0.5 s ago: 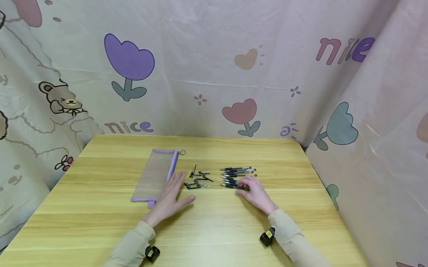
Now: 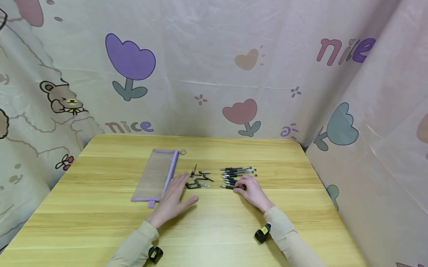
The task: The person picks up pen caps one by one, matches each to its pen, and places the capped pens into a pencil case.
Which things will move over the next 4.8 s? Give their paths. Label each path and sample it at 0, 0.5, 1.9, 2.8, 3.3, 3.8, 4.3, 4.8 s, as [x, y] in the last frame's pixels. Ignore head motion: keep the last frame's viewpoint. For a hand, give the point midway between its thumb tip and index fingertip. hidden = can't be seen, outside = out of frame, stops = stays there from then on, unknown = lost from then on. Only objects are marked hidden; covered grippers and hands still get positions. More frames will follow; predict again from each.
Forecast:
clear pen cap with black clip: [194, 187] [194, 187] [193, 185] [193, 187] [192, 190] [196, 188] [205, 192] [207, 192]
left hand: [188, 187] [189, 187] [191, 189] [189, 188] [187, 191] [190, 190] [199, 194] [201, 195]

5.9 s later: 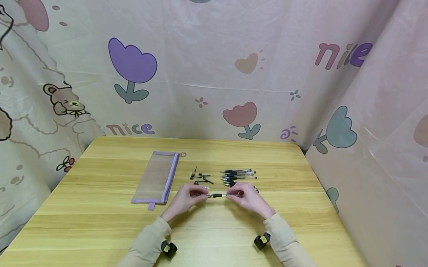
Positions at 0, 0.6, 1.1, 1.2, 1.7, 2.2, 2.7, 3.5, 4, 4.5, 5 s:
black gel pen: [226, 195] [224, 197] [223, 198] [223, 198] [223, 198] [223, 198] [222, 199] [218, 202] stops
clear pen cap with black clip: [208, 196] [207, 198] [206, 199] [206, 200] [207, 199] [206, 199] [205, 199] [202, 202] stops
left hand: [203, 198] [202, 200] [202, 202] [202, 202] [203, 202] [203, 202] [201, 201] [198, 204] [196, 205] [196, 205] [195, 202]
right hand: [222, 199] [220, 200] [219, 202] [219, 202] [220, 201] [220, 202] [219, 202] [224, 205] [224, 207] [225, 208] [227, 201]

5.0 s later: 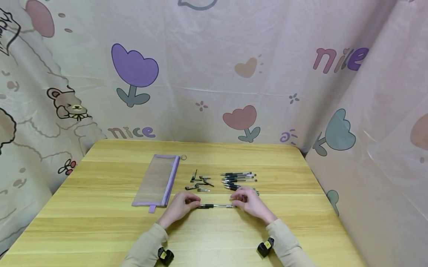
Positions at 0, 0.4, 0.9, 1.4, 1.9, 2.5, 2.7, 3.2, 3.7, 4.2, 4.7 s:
right hand: [227, 203] [233, 192] [236, 191] [235, 192] [235, 192] [234, 193] stops

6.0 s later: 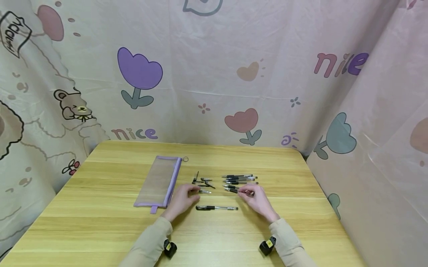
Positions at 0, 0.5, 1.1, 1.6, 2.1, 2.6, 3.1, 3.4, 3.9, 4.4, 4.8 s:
black gel pen: [241, 192] [241, 192] [241, 193] [241, 193] [241, 192] [238, 193] [234, 195] [233, 196] stops
left hand: [196, 195] [199, 194] [199, 195] [199, 195] [196, 192] [202, 193] [204, 195] stops
right hand: [234, 196] [234, 197] [234, 197] [234, 197] [233, 196] [230, 197] [226, 199] [225, 199] stops

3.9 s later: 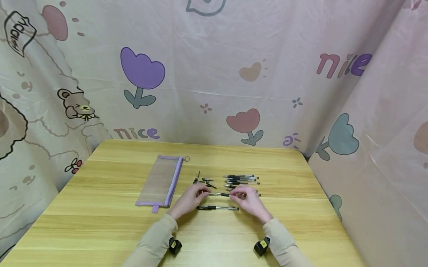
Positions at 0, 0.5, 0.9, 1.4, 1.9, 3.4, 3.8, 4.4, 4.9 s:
black gel pen: [233, 195] [233, 195] [231, 196] [228, 198] [226, 199] [221, 199] [220, 201] stops
clear pen cap with black clip: [212, 194] [213, 194] [214, 195] [212, 197] [210, 198] [204, 199] [203, 200] [203, 202] [203, 203]
left hand: [206, 195] [207, 196] [208, 196] [207, 198] [205, 200] [198, 200] [197, 201] stops
right hand: [226, 199] [225, 199] [223, 200] [222, 202] [219, 203] [231, 204] stops

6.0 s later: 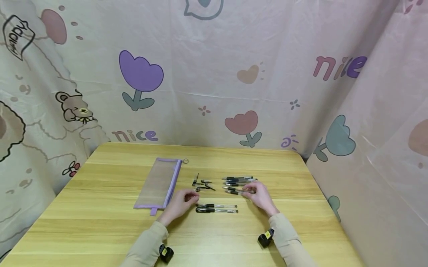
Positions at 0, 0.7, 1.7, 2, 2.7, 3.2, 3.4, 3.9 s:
left hand: [194, 199] [194, 201] [193, 201] [190, 200] [187, 192] stops

